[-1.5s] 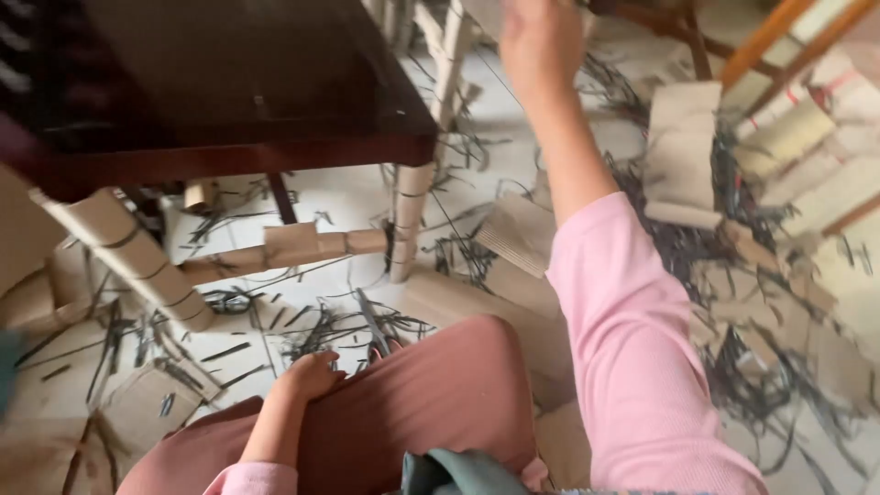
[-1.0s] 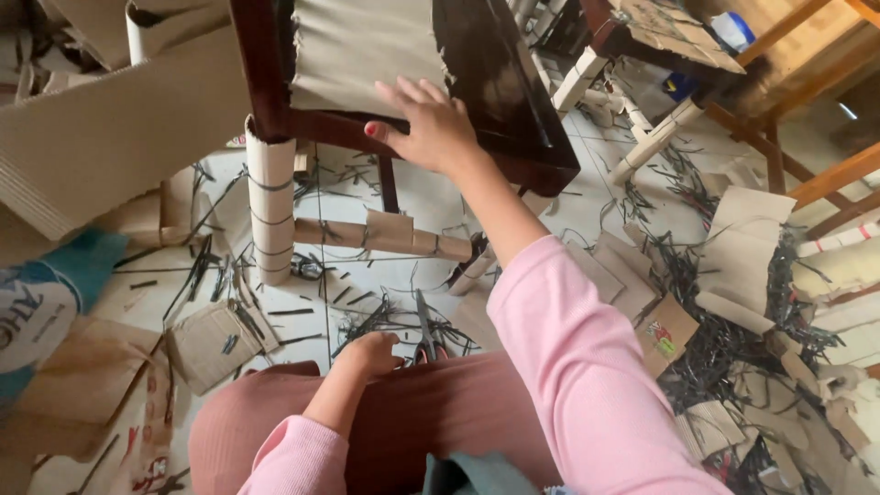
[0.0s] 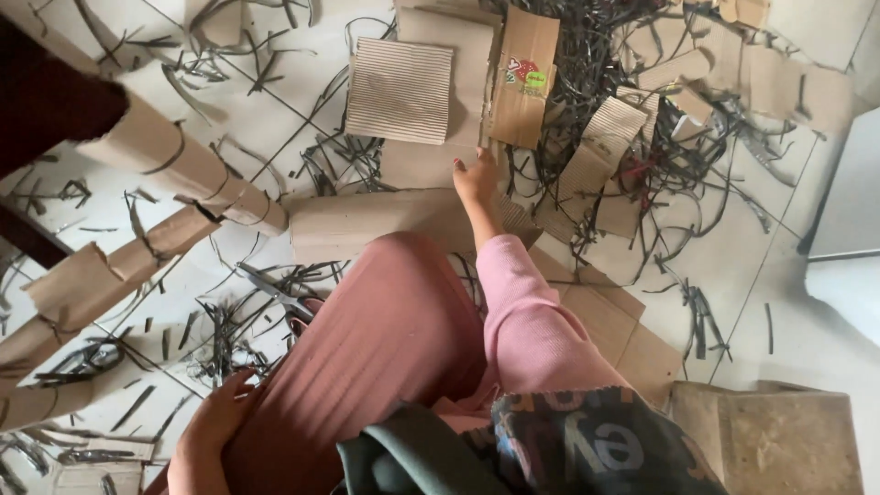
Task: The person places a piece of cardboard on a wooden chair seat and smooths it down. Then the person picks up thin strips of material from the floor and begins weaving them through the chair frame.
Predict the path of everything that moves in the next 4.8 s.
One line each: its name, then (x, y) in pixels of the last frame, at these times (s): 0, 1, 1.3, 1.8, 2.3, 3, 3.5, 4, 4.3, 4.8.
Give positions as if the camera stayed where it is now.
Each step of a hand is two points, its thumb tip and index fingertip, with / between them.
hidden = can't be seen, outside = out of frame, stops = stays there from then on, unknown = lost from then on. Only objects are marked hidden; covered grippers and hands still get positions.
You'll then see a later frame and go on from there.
cardboard sheet with small punctures: (437, 154) outside outside outside outside outside outside outside outside outside
long corrugated cardboard piece: (378, 223) (448, 125) (444, 194) stops
left hand: (263, 386)/(254, 370) (267, 382)/(257, 362) (271, 373)/(257, 354) (263, 371)/(237, 343) (271, 367)/(257, 349) (286, 349)/(267, 329) (287, 348)/(269, 328) (285, 357)/(266, 336) (273, 380)/(253, 353) (280, 381)/(265, 357)
right hand: (459, 159)/(477, 146) outside outside outside outside outside outside outside outside outside

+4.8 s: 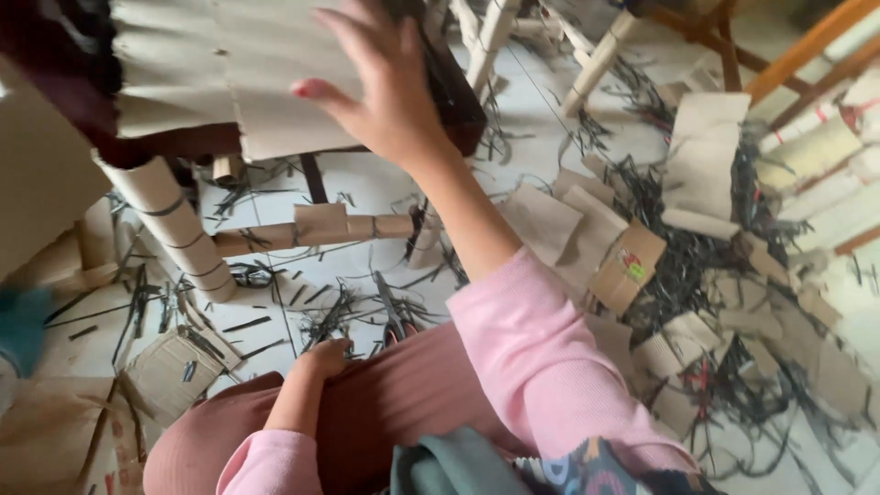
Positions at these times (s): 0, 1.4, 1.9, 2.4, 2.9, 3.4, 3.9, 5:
cardboard sheet with small punctures: (300, 71) (300, 71) (300, 71) (300, 71) (300, 71) (379, 75) outside outside
plain rectangular cardboard sheet: (588, 237) (598, 249) (664, 175) outside outside (244, 12) stops
small square of corrugated cardboard: (536, 223) (542, 211) (522, 211) stops
left hand: (358, 362)/(352, 340) (372, 353)/(364, 379) (360, 350)/(350, 366) (373, 355)/(366, 337) (378, 349)/(371, 328) (373, 347)/(371, 326) (369, 351)/(364, 332) (376, 350)/(366, 330)
right hand: (296, 88)/(317, 11) (582, 275)/(590, 286) (663, 160)/(667, 133) outside (380, 28)/(392, 20) (371, 64)/(414, 75) outside outside

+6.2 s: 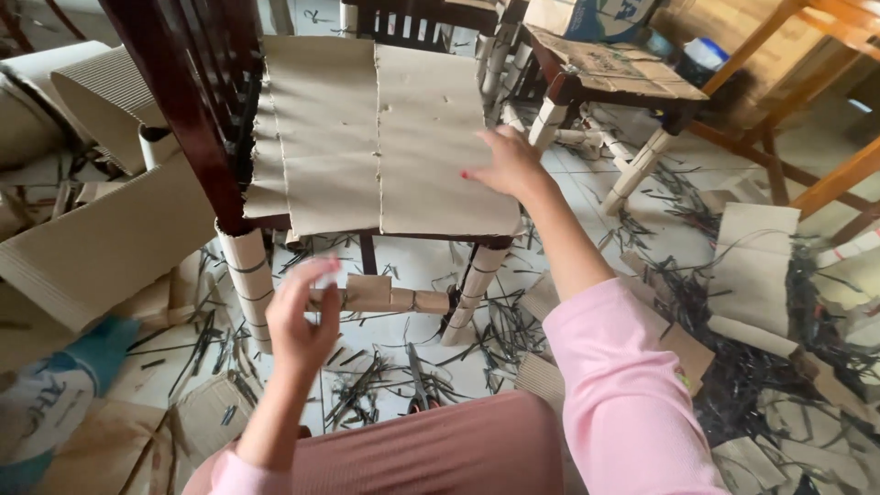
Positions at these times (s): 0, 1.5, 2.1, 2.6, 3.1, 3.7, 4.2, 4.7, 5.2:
wavy torn cardboard sheet: (267, 144) (281, 142) (275, 142) (286, 145) (287, 124) (284, 114) (303, 115) (272, 160) (272, 160)
cardboard sheet with small punctures: (437, 140) (455, 127) (391, 27) (390, 106) (410, 123) (418, 118) (450, 126) (441, 119) (444, 135)
plain rectangular cardboard sheet: (330, 135) (352, 123) (355, 136) (336, 120) (329, 134) (331, 133) (363, 130) (357, 137) (359, 139)
left hand: (334, 284)/(347, 267) (383, 169)/(354, 137) (380, 172)/(355, 140) (374, 184)/(332, 137) (349, 164)/(299, 146) (356, 159)/(290, 149) (362, 169)/(302, 130) (396, 197)/(364, 154) (389, 182)/(360, 151)
right hand: (462, 174)/(473, 137) (436, 211)/(430, 195) (414, 94)/(391, 81) (416, 196)/(393, 185) (433, 209)/(413, 199) (458, 189)/(411, 188) (472, 208)/(437, 205) (432, 163)/(435, 138) (419, 236)/(424, 184)

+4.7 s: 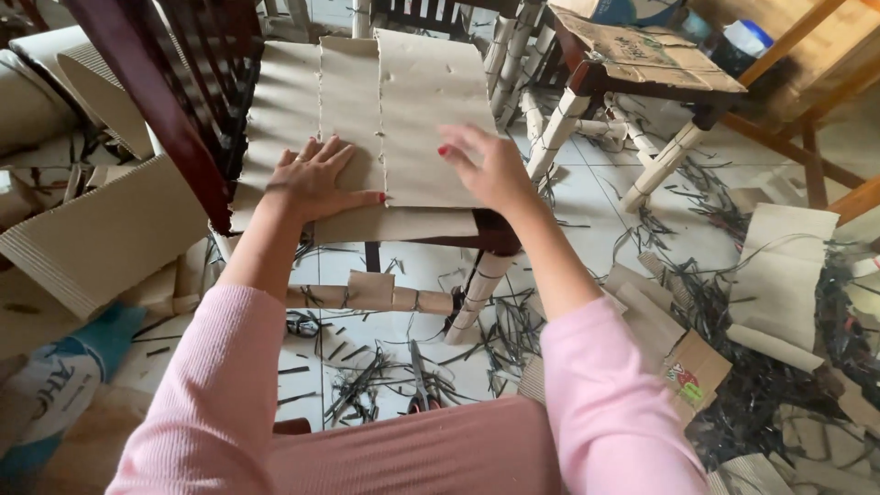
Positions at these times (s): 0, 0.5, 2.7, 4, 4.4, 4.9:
cardboard sheet with small punctures: (435, 117) (439, 133) (446, 184) (444, 128) stops
left hand: (388, 198)/(358, 149) (381, 181)/(354, 145) unknown
right hand: (424, 164)/(430, 136) (408, 244)/(418, 184) (394, 170)/(407, 144) (543, 220)/(518, 213) (373, 425)/(369, 426) (382, 416)/(385, 415)

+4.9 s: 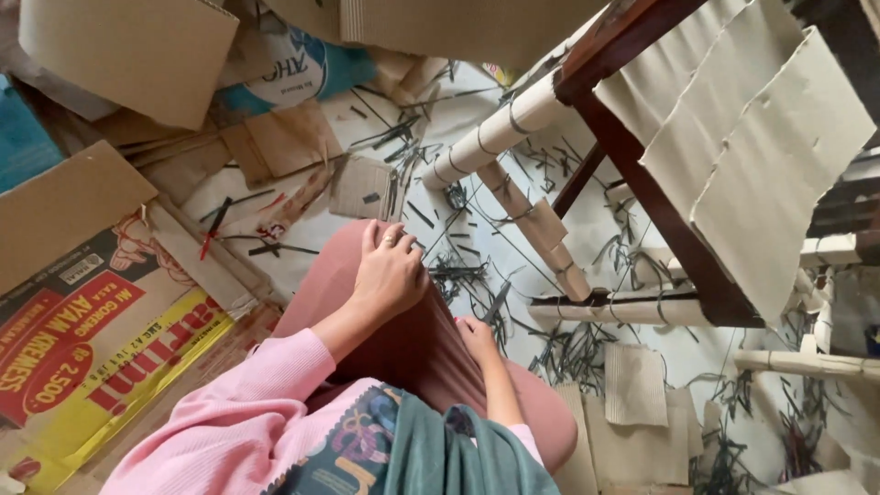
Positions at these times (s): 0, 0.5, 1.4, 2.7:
left hand: (422, 271)/(415, 259) (422, 275)/(414, 263) (441, 328)/(422, 324) unknown
right hand: (455, 318)/(453, 318) (453, 322)/(450, 322) (571, 450)/(581, 447) outside

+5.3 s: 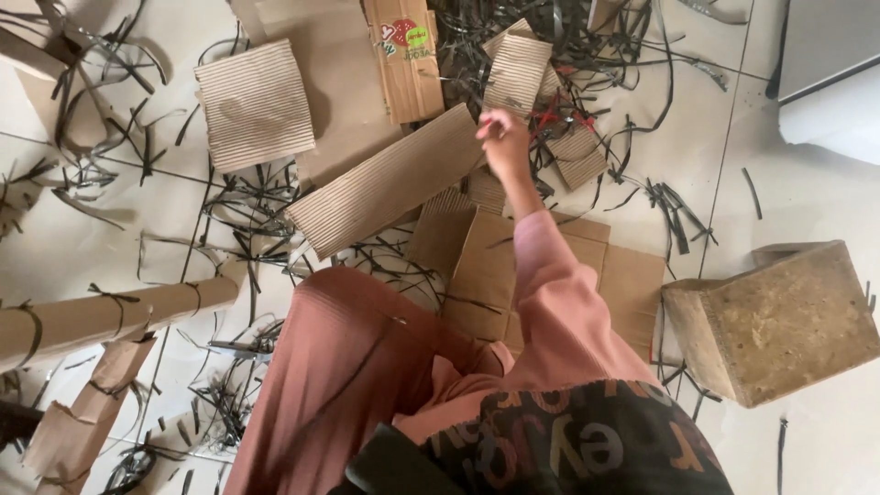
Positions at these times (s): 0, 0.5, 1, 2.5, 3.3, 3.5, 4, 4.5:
thin black tying strip: hidden hidden (309, 373) (322, 411) (364, 410) (331, 418) (289, 426) outside
thin black tying strip: hidden (552, 29) (393, 186) (354, 365) (380, 338) (306, 345) (326, 371) (181, 448)
right hand: (492, 119)/(480, 119) (536, 48)/(530, 31) (387, 232)/(378, 208) (350, 460)/(337, 470) (396, 238)/(384, 234) (305, 342)/(293, 343) (307, 438)/(306, 430) (206, 468)/(223, 457)

